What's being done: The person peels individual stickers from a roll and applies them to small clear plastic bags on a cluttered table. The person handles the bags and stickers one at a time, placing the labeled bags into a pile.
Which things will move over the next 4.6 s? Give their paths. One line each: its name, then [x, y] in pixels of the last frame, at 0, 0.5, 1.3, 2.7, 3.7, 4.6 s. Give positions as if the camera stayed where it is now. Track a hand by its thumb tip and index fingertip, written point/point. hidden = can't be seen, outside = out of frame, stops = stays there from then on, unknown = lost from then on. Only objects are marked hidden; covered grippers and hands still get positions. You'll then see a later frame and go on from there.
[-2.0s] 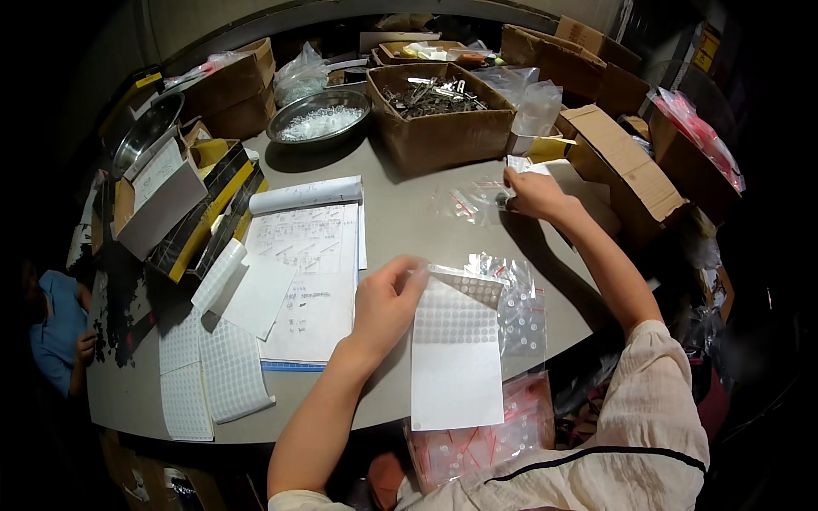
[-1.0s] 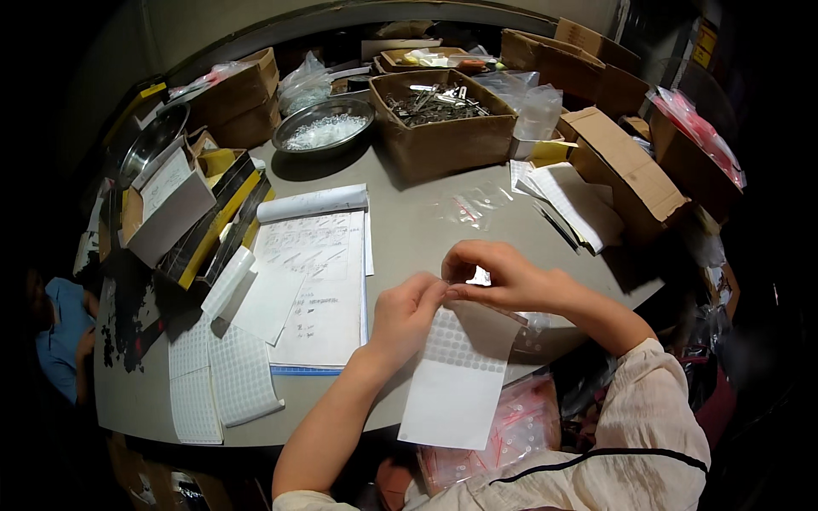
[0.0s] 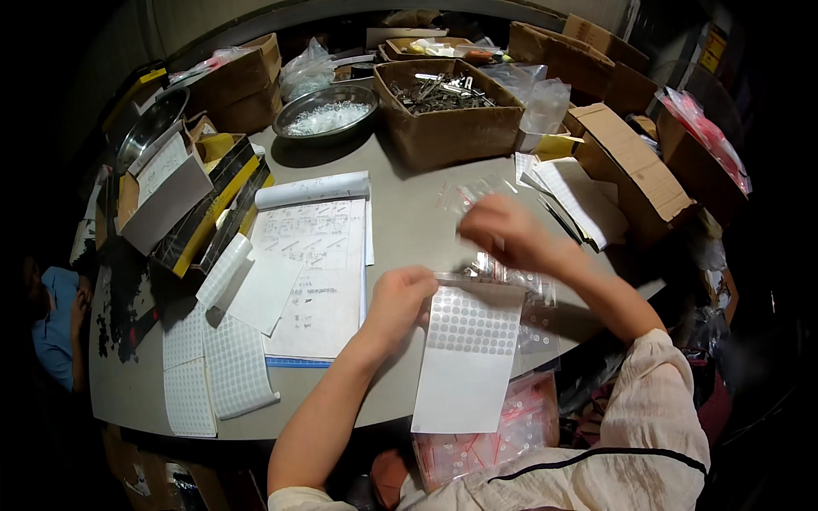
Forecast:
large white sticker sheet: [468, 354] [465, 349] [456, 365] [391, 241] [388, 240] [402, 262]
pile of labeled clear bags: [530, 313] [530, 313] [530, 313] [531, 317] [473, 450] [464, 444]
small clear zip bag: [486, 194] [487, 207] [493, 264] hidden hidden hidden
small clear zip bag: [456, 201] [456, 201] [456, 201] [493, 269] hidden hidden
left hand: [433, 286]/[443, 290] [425, 275]/[431, 274] [441, 286]/[441, 286] [307, 222]/[319, 208] [306, 219]/[317, 205] [324, 224]/[336, 213]
right hand: [475, 238]/[466, 230] [491, 229]/[494, 167] [512, 261]/[496, 237] [508, 293]/[480, 253] [489, 403]/[469, 361] [489, 459]/[465, 428]

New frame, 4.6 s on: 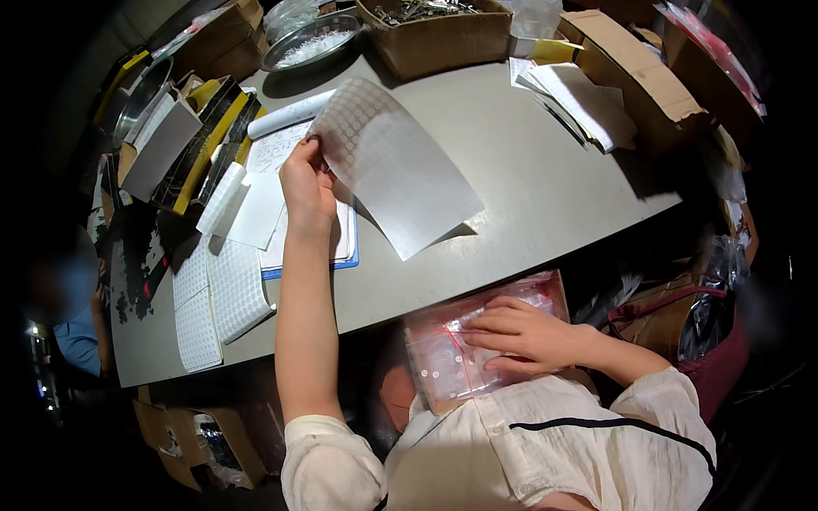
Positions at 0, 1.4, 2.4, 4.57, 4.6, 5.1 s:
large white sticker sheet: [394, 166] [406, 170] [293, 148] [291, 168] stops
pile of labeled clear bags: [463, 351] [490, 339] stops
left hand: [311, 139]/[323, 128] [328, 130]/[342, 120] [266, 151]/[249, 139] [400, 136]/[402, 112] [395, 132]/[392, 111] [362, 127]/[365, 110]
right hand: [493, 372]/[466, 336] [432, 142]/[429, 148] [438, 150]/[421, 104] [470, 76]/[468, 83] [467, 80]/[468, 87] [457, 95]/[460, 102]

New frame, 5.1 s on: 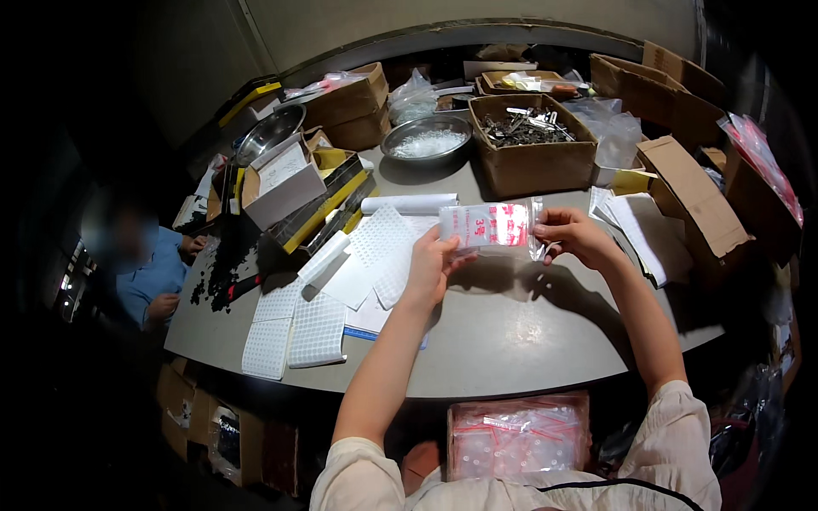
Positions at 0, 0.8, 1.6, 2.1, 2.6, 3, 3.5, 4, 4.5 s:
clear wrapper with red print: [491, 227] [511, 271] [528, 255] [526, 255] [481, 273] [507, 227] [518, 234] [441, 253] [229, 339]
stack of red-striped zip bags: [486, 226] [514, 263] [527, 253] [525, 255] [479, 274] [512, 228] [524, 234] [510, 254] [577, 216]
left hand: [457, 237]/[463, 222] [509, 256]/[517, 276] [515, 264]/[507, 276] [519, 274]/[511, 281] [531, 290]/[522, 292] [464, 228]/[457, 219] [492, 241]/[503, 238] [398, 259]/[413, 252] [240, 389]/[240, 378]
right hand: [537, 227]/[539, 233] [515, 265]/[527, 276] [528, 265]/[541, 245] [525, 281]/[529, 245] [507, 289]/[502, 276] [518, 236]/[511, 222] [538, 239]/[523, 227] [521, 262]/[517, 246] [560, 228]/[536, 225]

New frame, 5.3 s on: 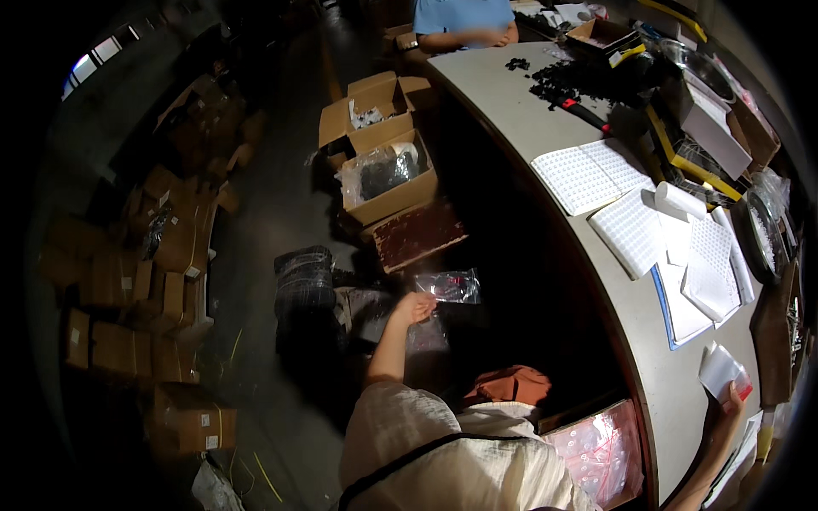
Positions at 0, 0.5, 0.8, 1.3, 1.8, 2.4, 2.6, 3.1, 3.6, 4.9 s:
curled sticker sheet: [679, 213] [679, 213] [679, 213] [679, 213] [679, 213] [679, 213] [679, 213] [666, 199] [764, 342] [749, 372]
clear wrapper with red print: [446, 286] [369, 288] [339, 240] hidden hidden hidden hidden hidden hidden hidden
stack of red-striped zip bags: [723, 373] [724, 371] [748, 380] [712, 396] [761, 434] [709, 347] [706, 350] [719, 362] [727, 364] [727, 364]
left hand: [427, 299]/[433, 295] [355, 291]/[361, 289] [375, 277]/[380, 277] [424, 278]/[423, 275] [527, 206]/[540, 205] [689, 236]/[696, 198] [684, 247]/[681, 206] [646, 185]/[647, 160] [763, 292]/[772, 272] [714, 385]/[729, 380]
right hand: [736, 385]/[733, 373] [735, 381]/[734, 371] [757, 397]/[755, 380] [735, 401]/[734, 386] [770, 430]/[768, 402] [709, 342]/[728, 306] [682, 362]/[703, 325] [708, 389]/[724, 370] [735, 414]/[762, 371] [717, 448]/[730, 418]

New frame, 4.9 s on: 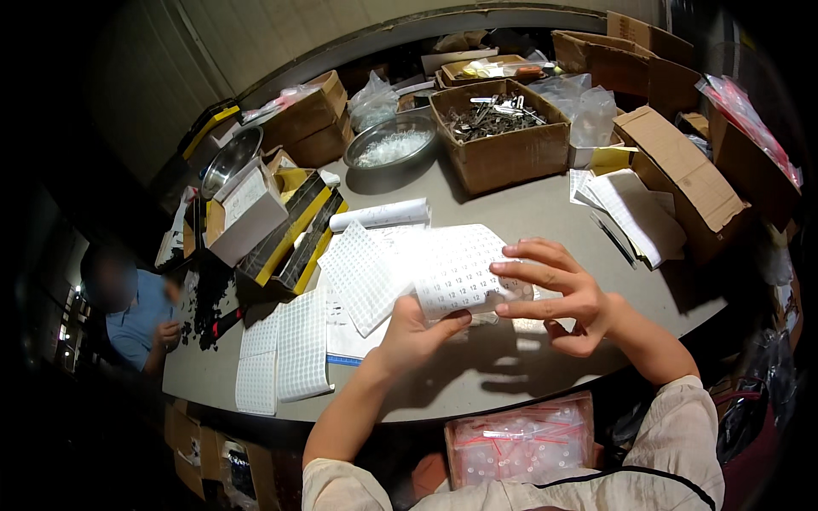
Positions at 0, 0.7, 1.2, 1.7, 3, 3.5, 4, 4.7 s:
curled sticker sheet: [463, 271] [505, 296] [505, 321] [496, 333] [517, 372] [522, 363] [520, 366] [517, 370]
small clear zip bag: hidden hidden hidden hidden [508, 270] [513, 269] [543, 269] [545, 275]
left hand: [466, 322]/[473, 291] [464, 307]/[453, 274] [480, 312]/[484, 305] [470, 308]/[472, 310] [508, 342]/[503, 347] [504, 331]/[503, 332] [503, 333]/[503, 330] [503, 337]/[501, 340]
right hand: [552, 319]/[506, 314] [527, 311]/[511, 277] [517, 306]/[513, 294] [515, 313]/[520, 301] [525, 268]/[534, 258] [526, 266]/[524, 253] [534, 324]/[532, 310] [556, 281]/[554, 271]

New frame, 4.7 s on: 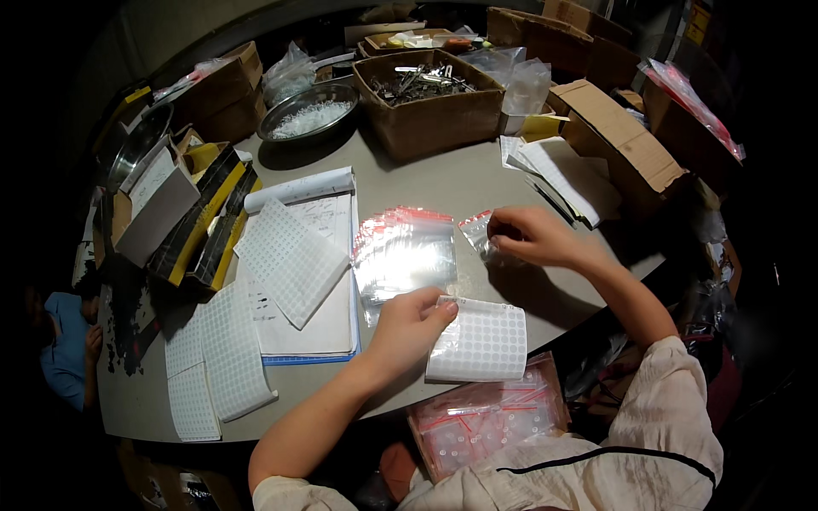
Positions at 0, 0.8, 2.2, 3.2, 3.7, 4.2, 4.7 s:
small clear zip bag: [488, 239] [518, 267] [490, 291] stops
small clear zip bag: hidden [491, 244] [491, 244] [488, 232] [496, 225] [503, 217] [523, 212]
small clear zip bag: hidden hidden hidden hidden [428, 244] [482, 249] [489, 243]
right hand: [499, 245]/[496, 236] [511, 311]/[501, 288] [518, 305]/[517, 290] [506, 234]/[506, 225] [437, 244]/[433, 229] [496, 250]/[505, 200] [506, 270]/[511, 220]

